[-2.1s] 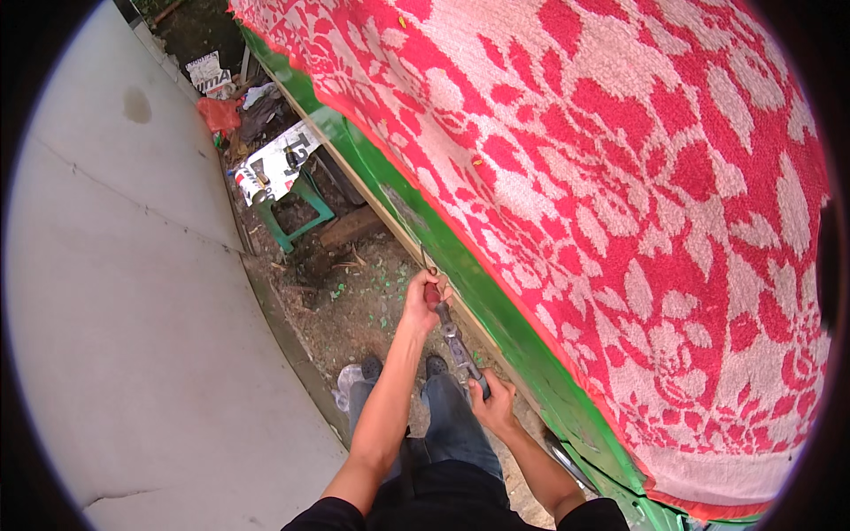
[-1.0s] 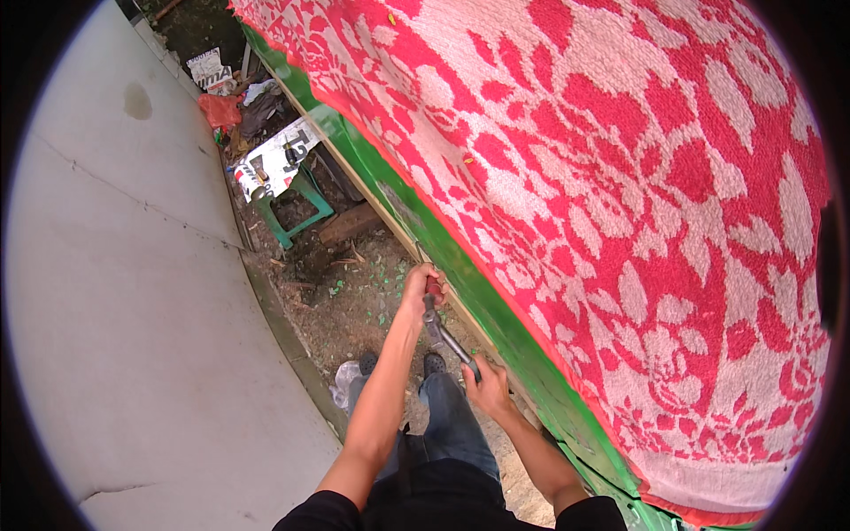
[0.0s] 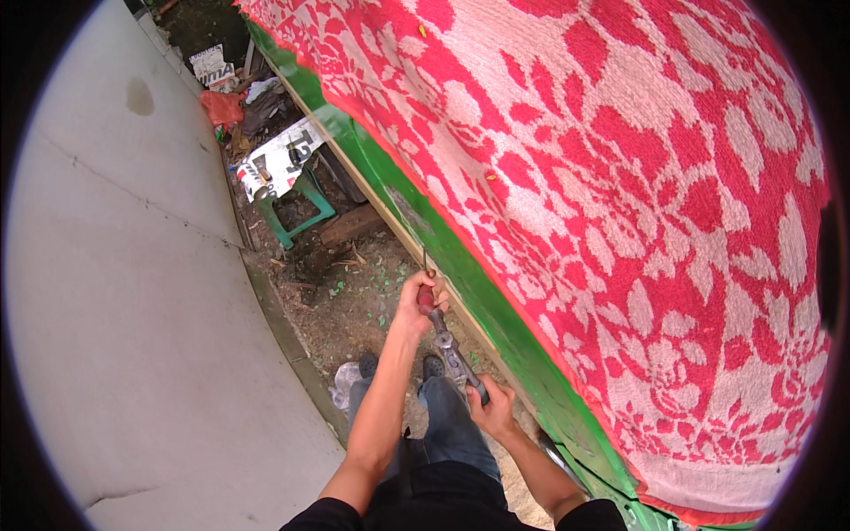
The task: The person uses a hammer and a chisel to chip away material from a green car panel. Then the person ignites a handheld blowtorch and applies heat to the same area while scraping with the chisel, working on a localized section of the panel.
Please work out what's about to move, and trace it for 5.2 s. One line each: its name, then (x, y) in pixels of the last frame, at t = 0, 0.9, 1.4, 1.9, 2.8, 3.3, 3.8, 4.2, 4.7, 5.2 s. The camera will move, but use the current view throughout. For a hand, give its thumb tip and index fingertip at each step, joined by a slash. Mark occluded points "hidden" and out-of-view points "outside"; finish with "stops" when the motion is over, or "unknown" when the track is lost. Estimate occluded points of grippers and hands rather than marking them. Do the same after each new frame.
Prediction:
metal hammer with dark grip: (457, 360) (416, 369) (411, 350) (404, 336) (394, 347) (420, 336) (415, 345) (426, 337) stops
red-handled chisel: (425, 285) (405, 284) (399, 274) (406, 270) (398, 269) (406, 271) (404, 278) (407, 279) (412, 274) (416, 281)
left hand: (433, 281)/(430, 276) (409, 272)/(408, 275) (402, 262)/(403, 265) (409, 257)/(406, 264) (401, 256)/(397, 265) (409, 264)/(408, 269) (408, 271)/(413, 269) (409, 270)/(414, 269) (415, 269)/(416, 270) (424, 279)/(426, 274)
right hand: (467, 390)/(471, 382) (444, 396)/(450, 383) (437, 384)/(445, 372) (429, 379)/(442, 368) (425, 381)/(441, 376) (443, 373)/(459, 372) (441, 385)/(452, 375) (451, 375)/(464, 367) stops

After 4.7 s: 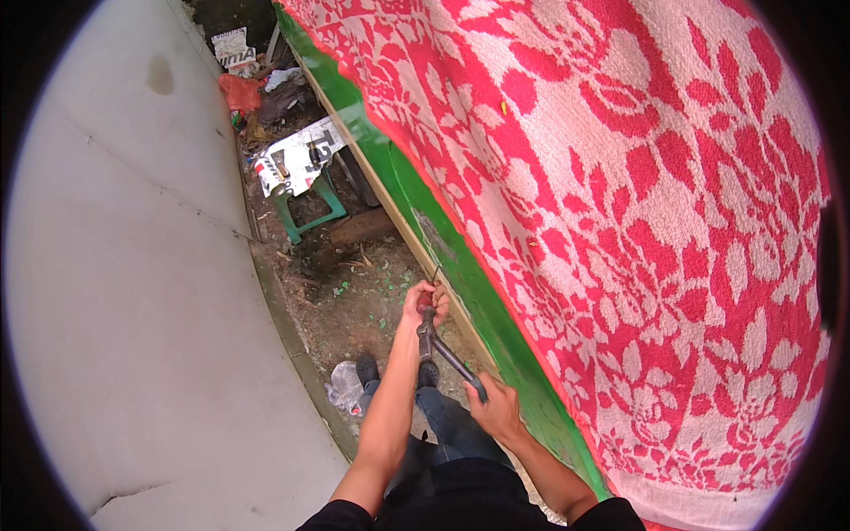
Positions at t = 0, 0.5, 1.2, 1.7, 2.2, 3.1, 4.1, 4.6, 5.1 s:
metal hammer with dark grip: (445, 352) (443, 354) (464, 344) (457, 357) (460, 343) (453, 374) (446, 373) (456, 347) (442, 332)
red-handled chisel: (429, 291) (433, 299) (434, 303) (433, 285) (434, 279) (425, 276) (431, 275) (425, 277) (434, 271)
left hand: (432, 287)/(433, 287) (441, 298)/(443, 294) (439, 294)/(443, 289) (439, 278)/(438, 273) (441, 271)/(437, 269) (432, 267)/(430, 264) (434, 264)/(433, 267) (429, 268)/(429, 269) (438, 260)/(434, 264)
right hand: (464, 385)/(475, 383) (465, 387)/(471, 381) (477, 377)/(480, 372) (475, 387)/(477, 380) (477, 373)/(482, 366) (474, 391)/(479, 382) (463, 378)/(469, 369) (472, 376)/(476, 372) (464, 360)/(471, 353)

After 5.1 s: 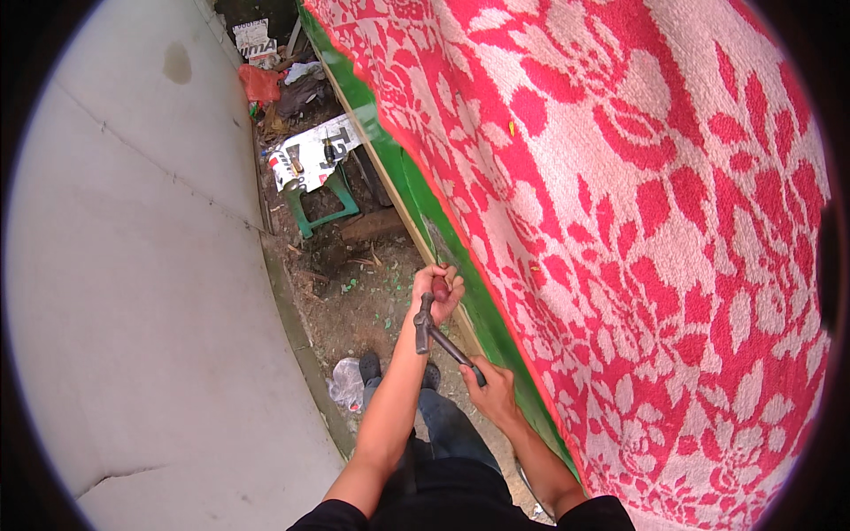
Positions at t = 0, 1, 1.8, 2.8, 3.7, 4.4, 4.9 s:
metal hammer with dark grip: (442, 341) (451, 352) (462, 374) (461, 343) (453, 340) (407, 353) (403, 346)
red-handled chisel: (440, 279) (435, 285) (445, 278) (435, 286) (421, 283) (409, 272) (408, 267)
left hand: (444, 268)/(440, 272) (439, 282)/(441, 276) (451, 269)/(446, 267) (439, 267)/(443, 266) (431, 272)/(435, 264) (421, 265)/(430, 259) (418, 257)/(430, 254)
right hand: (462, 371)/(469, 364) (464, 380)/(470, 377) (473, 382)/(475, 381) (470, 376)/(473, 376) (461, 368)/(465, 367) (428, 374)/(439, 364) (422, 374)/(434, 363)

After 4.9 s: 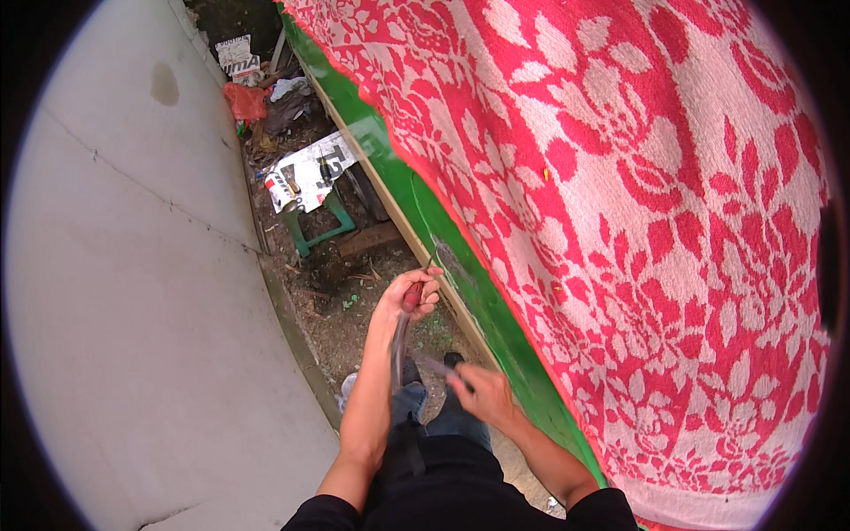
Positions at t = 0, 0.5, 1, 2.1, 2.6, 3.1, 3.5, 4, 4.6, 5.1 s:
metal hammer with dark grip: (425, 362) (451, 329) (433, 357) (447, 371) (438, 358) (456, 367) (458, 351) (466, 348) (409, 311) (356, 230)
red-handled chisel: (418, 285) (414, 284) (421, 289) (430, 287) (432, 285) (440, 284) (423, 286) (392, 309) (319, 360) (283, 301)
left hand: (428, 275)/(438, 272) (426, 271)/(435, 266) (434, 279)/(442, 273) (440, 274)/(446, 270) (443, 272)/(447, 269) (447, 270)/(448, 268) (432, 272)/(442, 268) (403, 299)/(412, 287) (324, 341)/(333, 340) (288, 291)/(298, 290)
right hand: (445, 386)/(455, 375) (467, 361)/(476, 357) (451, 384)/(461, 374) (461, 382)/(470, 372) (459, 380)/(467, 372) (468, 378)/(474, 371) (471, 376)/(476, 373) (477, 376)/(481, 374) (423, 343)/(427, 345) (372, 261)/(376, 267)

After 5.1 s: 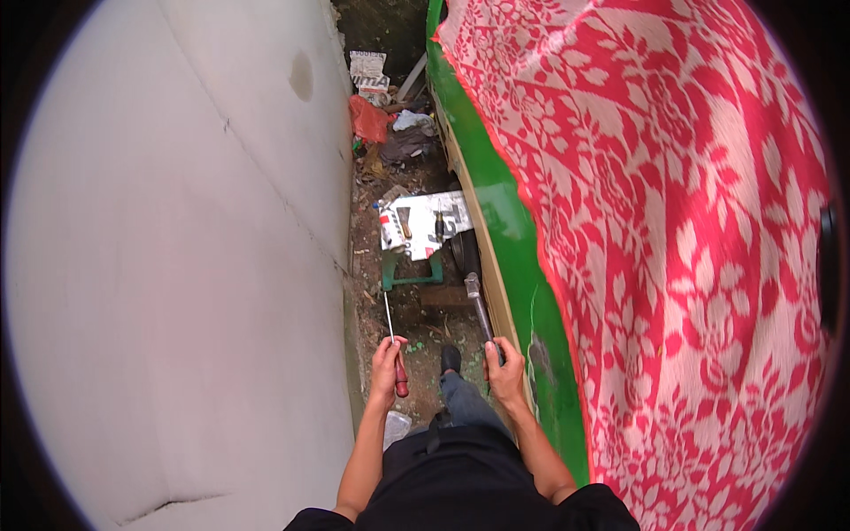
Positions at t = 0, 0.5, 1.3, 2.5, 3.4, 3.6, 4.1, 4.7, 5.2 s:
metal hammer with dark grip: (481, 313) (460, 232) (427, 213) stops
red-handled chisel: (396, 352) (393, 283) (413, 246) (419, 239) stops
blowtorch on gas canister: (390, 228) (390, 228) (390, 228) (391, 237) (357, 239) (359, 231) (373, 208) (380, 200) (369, 207)
small amber lighter: (408, 234) (408, 234) (408, 234) (405, 237) (402, 230) (406, 238) (419, 208) (419, 187) (407, 197)
left hand: (398, 341)/(406, 342) (400, 272)/(402, 276) (415, 250)/(409, 240) (400, 239)/(381, 239) (373, 240)/(350, 235) (376, 238)/(350, 228) (388, 223)/(366, 205) (385, 225)/(370, 195) (375, 231)/(362, 199)
right hand: (487, 345)/(486, 349) (469, 261)/(467, 258) (428, 235)/(433, 235) (413, 238)/(413, 236) (400, 236)/(404, 229) (404, 229)/(412, 229) (418, 193)/(419, 202) (404, 183)/(413, 192) (396, 192)/(405, 202)

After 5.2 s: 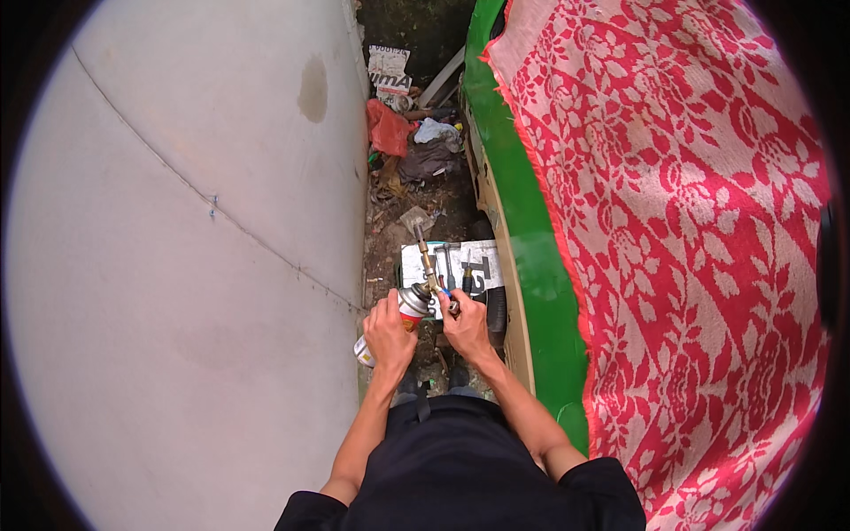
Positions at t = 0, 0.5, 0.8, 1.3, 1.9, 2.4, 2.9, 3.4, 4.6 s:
blowtorch on gas canister: (405, 309) (405, 308) (407, 310) (402, 311) (405, 313) (392, 327) (393, 344) (396, 347) (395, 321)
small amber lighter: (454, 308) (457, 299) (446, 309) (456, 308) (455, 306) (467, 306) (459, 291) (453, 289) (445, 320)
left hand: (409, 326)/(394, 291) (404, 324)/(393, 288) (408, 330)/(395, 294) (406, 329)/(393, 294) (406, 335)/(393, 299) (399, 343)/(386, 307) (402, 362)/(392, 327) (409, 368)/(398, 330) (400, 340)/(387, 306)
right hand: (440, 296)/(449, 306) (440, 289)/(444, 300) (433, 295)/(445, 303) (439, 297)/(452, 305) (440, 296)/(447, 308) (471, 284)/(463, 305) (466, 275)/(456, 297) (460, 274)/(450, 295) (425, 315)/(440, 314)

